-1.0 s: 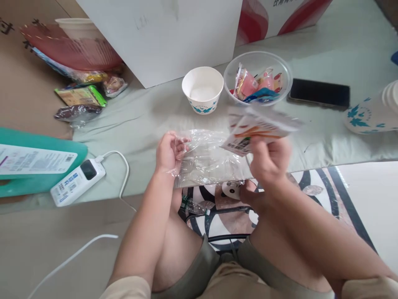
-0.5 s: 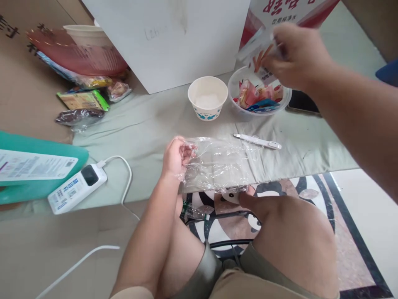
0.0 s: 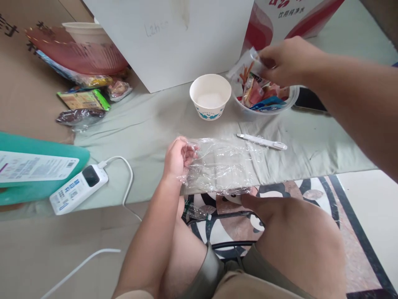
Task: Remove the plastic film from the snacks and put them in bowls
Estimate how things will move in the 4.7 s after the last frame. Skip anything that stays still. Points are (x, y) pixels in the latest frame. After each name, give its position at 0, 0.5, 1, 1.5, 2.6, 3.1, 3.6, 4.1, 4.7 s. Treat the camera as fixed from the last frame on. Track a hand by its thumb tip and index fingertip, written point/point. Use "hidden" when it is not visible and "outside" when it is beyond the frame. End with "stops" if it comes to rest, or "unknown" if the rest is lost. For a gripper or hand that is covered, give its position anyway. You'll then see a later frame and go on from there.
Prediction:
white snack packet with stick picture: (250, 70) (268, 50) (289, 30) (259, 78) (267, 81) stops
clear plastic film: (221, 165) (221, 165) (221, 165) (222, 165) (215, 165) (223, 158) (223, 159) (224, 164) (227, 195)
left hand: (188, 143)/(185, 145) (188, 144)/(185, 145) (188, 143)/(185, 144) (189, 143)/(187, 145) (199, 153)/(190, 147) (195, 137)/(189, 141) (193, 153)/(189, 148) (168, 139)/(172, 148) (190, 170)/(193, 149)
right hand: (265, 71)/(262, 70) (264, 64)/(287, 3) (283, 28)/outside (257, 91)/(267, 67) (249, 146)/(248, 141) (246, 147)/(239, 146) (254, 140)/(249, 134) (276, 138)/(270, 146) (261, 159)/(253, 145)

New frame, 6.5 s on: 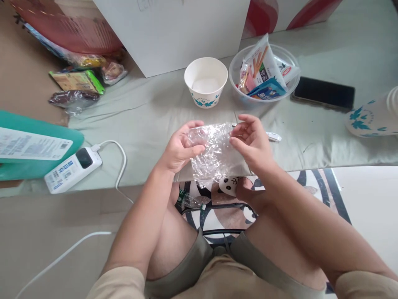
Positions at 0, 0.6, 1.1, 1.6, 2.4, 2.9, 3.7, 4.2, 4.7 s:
clear plastic film: (213, 151) (217, 143) (215, 150) (218, 153) (222, 147) hidden hidden hidden hidden
film-wrapped green and brown snack packets: (76, 90) (76, 90) (76, 90) (76, 90) (76, 90) (76, 90) (76, 90) (73, 92) (79, 103)
left hand: (207, 148)/(200, 126) (212, 145)/(212, 144) (203, 142)/(198, 143) (209, 147)/(206, 128) (210, 143)/(208, 131) (171, 120)/(174, 124) (114, 123)/(113, 130) (115, 127)/(111, 134) (103, 128)/(102, 135)
right hand: (228, 139)/(235, 117) (224, 142)/(227, 141) (234, 147)/(231, 152) (223, 157)/(226, 156) (227, 149)/(231, 150) (206, 81)/(203, 80) (81, 92)/(67, 72) (78, 97)/(84, 73) (93, 102)/(96, 87)

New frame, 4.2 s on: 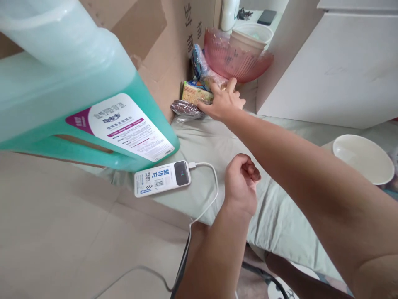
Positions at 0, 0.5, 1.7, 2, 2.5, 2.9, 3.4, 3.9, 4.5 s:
clear plastic film: hidden hidden (295, 204) (380, 239) (392, 269) (397, 256) (391, 252) (371, 229) (392, 263)
yellow and blue snack packets: hidden hidden (248, 182) (285, 191) (302, 206) (310, 212) (308, 214) (291, 194) (299, 217)
white utility knife: (397, 230) (397, 230) (397, 230) (397, 230) (397, 230) (397, 230) (389, 222) outside outside
film-wrapped green and brown snack packets: (193, 100) (194, 111) (211, 132) stops
left hand: (249, 159)/(245, 167) (237, 156)/(235, 163) (298, 207)/(280, 189) (395, 243)/(340, 208) outside/(361, 212) outside/(370, 215) outside/(372, 219) (373, 226)/(344, 200) outside/(372, 229)
right hand: (197, 106)/(209, 88) (207, 115)/(213, 103) (320, 239)/(323, 211) outside/(391, 219) (394, 284)/outside outside outside outside outside

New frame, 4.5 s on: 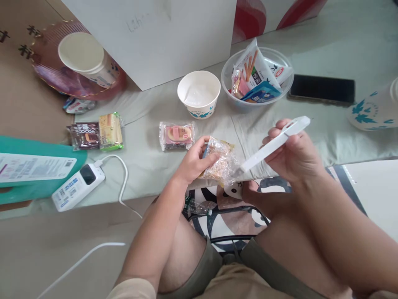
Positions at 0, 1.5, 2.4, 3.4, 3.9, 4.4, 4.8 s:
clear plastic film: (221, 163) (227, 166) (208, 141) (214, 180) (215, 174) (220, 164) (219, 162)
yellow and blue snack packets: (217, 160) (222, 163) (204, 138) (213, 154) (217, 154) (222, 150) (221, 145)
white utility knife: (272, 146) (288, 115) (262, 126) stops
left hand: (224, 153)/(217, 146) (225, 160)/(220, 145) (200, 139)/(187, 128) (213, 152)/(210, 132) (217, 166)/(215, 134) (225, 164)/(213, 132) (216, 150)/(209, 138)
right hand: (283, 138)/(273, 128) (287, 97)/(276, 101) (232, 155)/(230, 160) (227, 157)/(223, 146) (254, 129)/(257, 124) (244, 132)/(245, 139) (243, 132)/(244, 122)

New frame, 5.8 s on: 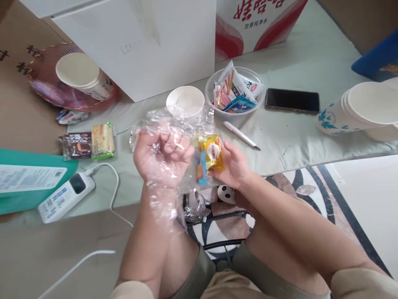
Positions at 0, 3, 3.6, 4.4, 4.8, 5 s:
clear plastic film: (164, 158) (205, 161) (201, 161) (198, 159) (208, 163) (224, 154)
yellow and blue snack packets: (209, 157) (209, 209) (225, 68) (233, 85) stops
left hand: (159, 118)/(158, 143) (181, 133)/(177, 139) (181, 133)/(175, 139) (173, 135)/(169, 143) (187, 146)/(185, 152) (184, 159)/(197, 148)
right hand: (222, 140)/(207, 144) (207, 215)/(208, 206) (222, 82)/(227, 66) (214, 142)/(222, 119) (234, 134)/(242, 140) (255, 123)/(263, 134)

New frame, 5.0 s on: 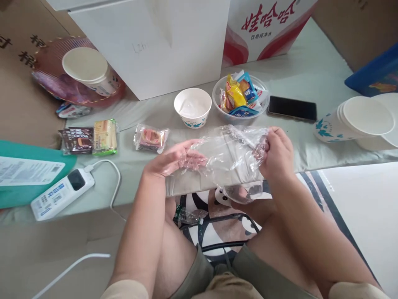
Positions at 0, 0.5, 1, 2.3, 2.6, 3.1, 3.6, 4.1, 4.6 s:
clear plastic film: (230, 155) (234, 144) (213, 157) (218, 176) (225, 154) (221, 175) (219, 175) (216, 181) (214, 161)
left hand: (193, 158)/(204, 148) (191, 144)/(198, 139) (175, 136)/(171, 143) (185, 142)/(193, 132) (222, 165)/(221, 161) (210, 152)/(208, 151) (203, 155)/(209, 159) (208, 165)/(203, 153) (203, 151)/(197, 134)
right hand: (262, 127)/(267, 138) (272, 127)/(276, 139) (270, 137)/(277, 125) (225, 164)/(229, 168) (239, 146)/(237, 149) (248, 165)/(234, 170) (237, 163)/(230, 140) (228, 161)/(224, 152) (226, 158)/(226, 152)

